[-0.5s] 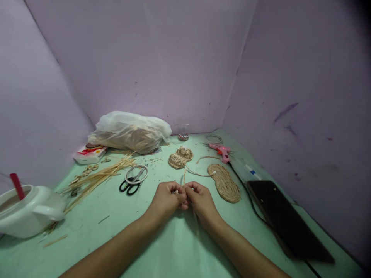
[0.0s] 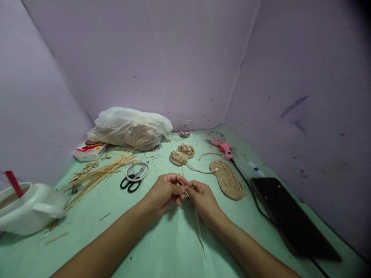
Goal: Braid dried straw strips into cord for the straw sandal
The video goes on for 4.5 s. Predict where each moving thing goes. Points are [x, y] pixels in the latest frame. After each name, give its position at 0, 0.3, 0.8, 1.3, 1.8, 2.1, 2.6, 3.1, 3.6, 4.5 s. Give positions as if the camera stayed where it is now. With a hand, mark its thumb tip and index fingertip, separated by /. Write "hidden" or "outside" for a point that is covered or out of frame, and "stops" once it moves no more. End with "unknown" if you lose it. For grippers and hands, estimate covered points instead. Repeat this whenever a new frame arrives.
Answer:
left hand: [188, 190]/[187, 186] [185, 192]/[186, 188] [183, 185]/[179, 188] [186, 192]/[183, 193] [187, 191]/[181, 190] [184, 193]/[176, 192] [185, 188]/[182, 195] [180, 188]/[179, 194] [182, 195]/[183, 198] [184, 195]/[186, 196]

